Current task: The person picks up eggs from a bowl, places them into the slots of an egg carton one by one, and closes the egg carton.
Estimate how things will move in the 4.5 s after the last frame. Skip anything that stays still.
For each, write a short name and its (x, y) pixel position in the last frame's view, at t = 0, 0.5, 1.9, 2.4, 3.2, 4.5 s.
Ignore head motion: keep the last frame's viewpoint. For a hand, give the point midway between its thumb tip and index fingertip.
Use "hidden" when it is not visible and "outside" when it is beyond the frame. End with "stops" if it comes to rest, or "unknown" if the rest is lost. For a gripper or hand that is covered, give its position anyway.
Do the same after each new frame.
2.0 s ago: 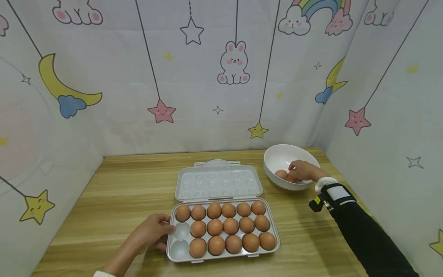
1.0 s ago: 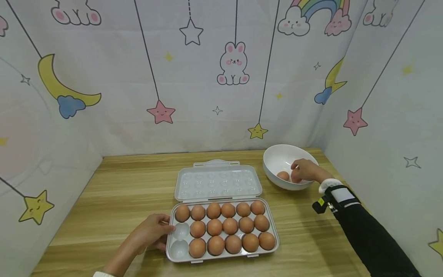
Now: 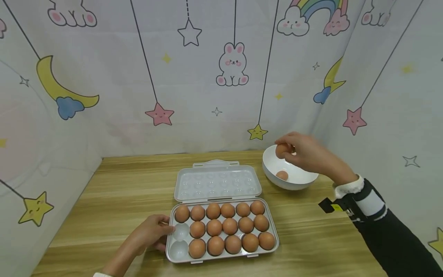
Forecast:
brown egg: (282, 151) (241, 165) (179, 217) (178, 225) stops
right hand: (274, 150) (233, 167) (174, 218) (174, 223) (174, 225) (226, 171)

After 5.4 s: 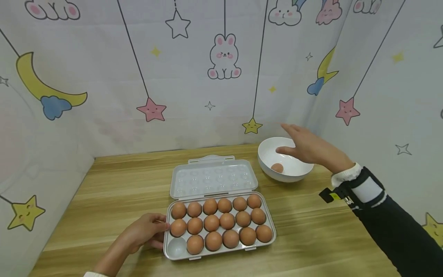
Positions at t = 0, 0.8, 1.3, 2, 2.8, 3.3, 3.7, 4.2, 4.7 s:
brown egg: (277, 168) (277, 168) (277, 168) (279, 168) (283, 169) (290, 156) (290, 148) (282, 145) (268, 148)
right hand: (273, 137) (274, 153) (271, 160) (269, 164) (276, 166) (281, 154) (281, 146) (271, 146) (255, 149)

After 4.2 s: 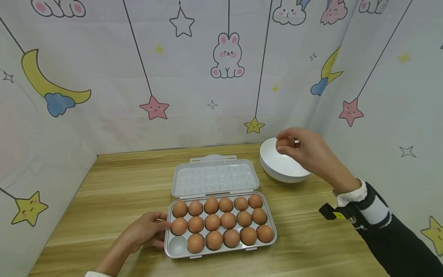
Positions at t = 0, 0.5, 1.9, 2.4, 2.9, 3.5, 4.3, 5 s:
brown egg: (284, 145) (270, 147) (191, 213) (181, 232) (178, 243) stops
right hand: (273, 145) (257, 149) (182, 213) (175, 232) (173, 244) (171, 246) (174, 242) (204, 207)

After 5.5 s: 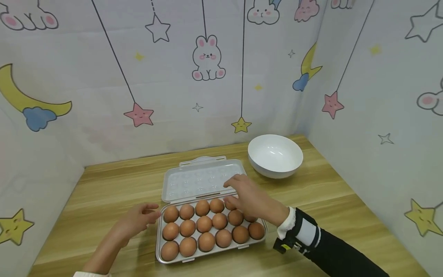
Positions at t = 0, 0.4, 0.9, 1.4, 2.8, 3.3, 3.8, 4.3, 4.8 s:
white plastic egg carton with hinged lid: (209, 209) (209, 209) (209, 209) (209, 209) (207, 203) (207, 206) (208, 212) (209, 222) (210, 222)
left hand: (158, 206) (159, 194) (159, 184) (161, 178) (158, 162) (155, 157) (162, 170) (169, 188) (183, 212)
right hand: (221, 191) (232, 178) (235, 169) (234, 165) (238, 151) (241, 147) (238, 159) (234, 181) (231, 208)

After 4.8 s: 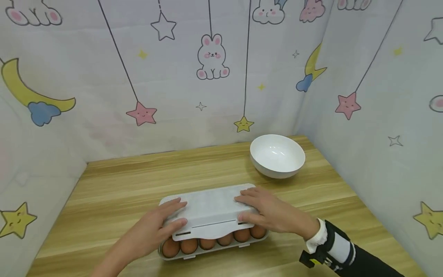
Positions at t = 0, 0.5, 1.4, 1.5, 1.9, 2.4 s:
left hand: (185, 209) (195, 240) (194, 244) stops
right hand: (233, 206) (230, 230) (231, 237) stops

